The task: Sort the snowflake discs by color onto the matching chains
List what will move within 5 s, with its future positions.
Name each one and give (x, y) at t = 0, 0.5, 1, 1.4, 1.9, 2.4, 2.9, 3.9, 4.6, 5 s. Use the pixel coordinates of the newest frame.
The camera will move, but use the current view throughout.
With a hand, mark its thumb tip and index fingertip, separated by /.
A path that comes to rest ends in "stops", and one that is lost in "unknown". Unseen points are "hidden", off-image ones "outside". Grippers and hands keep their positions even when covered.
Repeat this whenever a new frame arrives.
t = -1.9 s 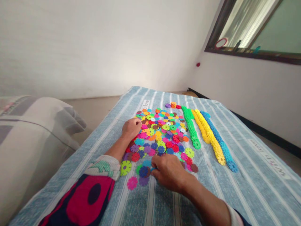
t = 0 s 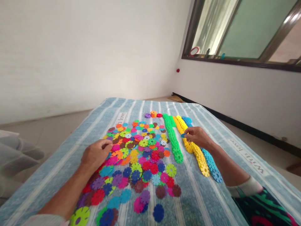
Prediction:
light blue snowflake disc: (183, 136) (197, 122) (192, 122) (191, 121) (191, 122) (191, 122) (191, 122) hidden hidden hidden
light blue snowflake discs: (119, 200) (119, 200) (119, 200) (119, 200) (119, 200) (119, 200) (119, 200) (119, 200) (122, 206) (121, 210)
right hand: (184, 136)/(185, 138) (196, 123)/(197, 123) (192, 123)/(192, 123) (191, 122)/(190, 121) (192, 124)/(193, 125) (192, 125)/(192, 125) (195, 124)/(195, 125) (133, 203)/(133, 201) (125, 214)/(127, 200) (120, 225)/(126, 204)

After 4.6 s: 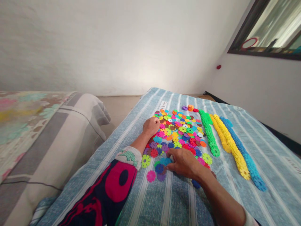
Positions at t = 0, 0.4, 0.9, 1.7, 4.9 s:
light blue snowflake discs: (166, 161) (165, 163) (164, 162) (166, 159) (228, 121)
right hand: (168, 166)/(168, 159) (166, 171)/(168, 161) (165, 166)/(164, 161) (169, 161)/(168, 158) (227, 120)/(228, 122)

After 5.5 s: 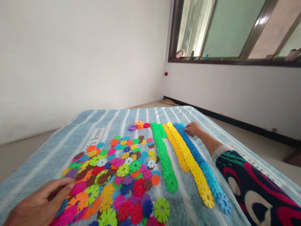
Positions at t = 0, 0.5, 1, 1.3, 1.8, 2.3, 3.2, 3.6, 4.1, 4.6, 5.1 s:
right hand: (183, 129)/(186, 132) (188, 132)/(188, 132) (146, 203)/(144, 201) outside outside outside outside unknown

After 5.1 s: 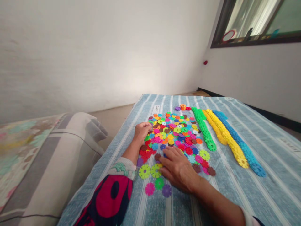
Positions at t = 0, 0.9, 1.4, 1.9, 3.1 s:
lime green snowflake disc: (157, 171) (170, 151) (175, 151) (174, 149) (178, 143)
right hand: (160, 169)/(161, 164) (172, 151)/(174, 155) (176, 149)/(179, 151) (173, 151)/(176, 149) (180, 140)/(180, 141)

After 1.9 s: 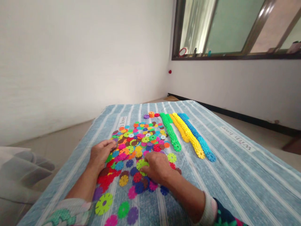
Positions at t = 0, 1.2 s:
lime green snowflake disc: (143, 166) (145, 158)
right hand: (143, 169)/(146, 165) (146, 155)/(148, 155)

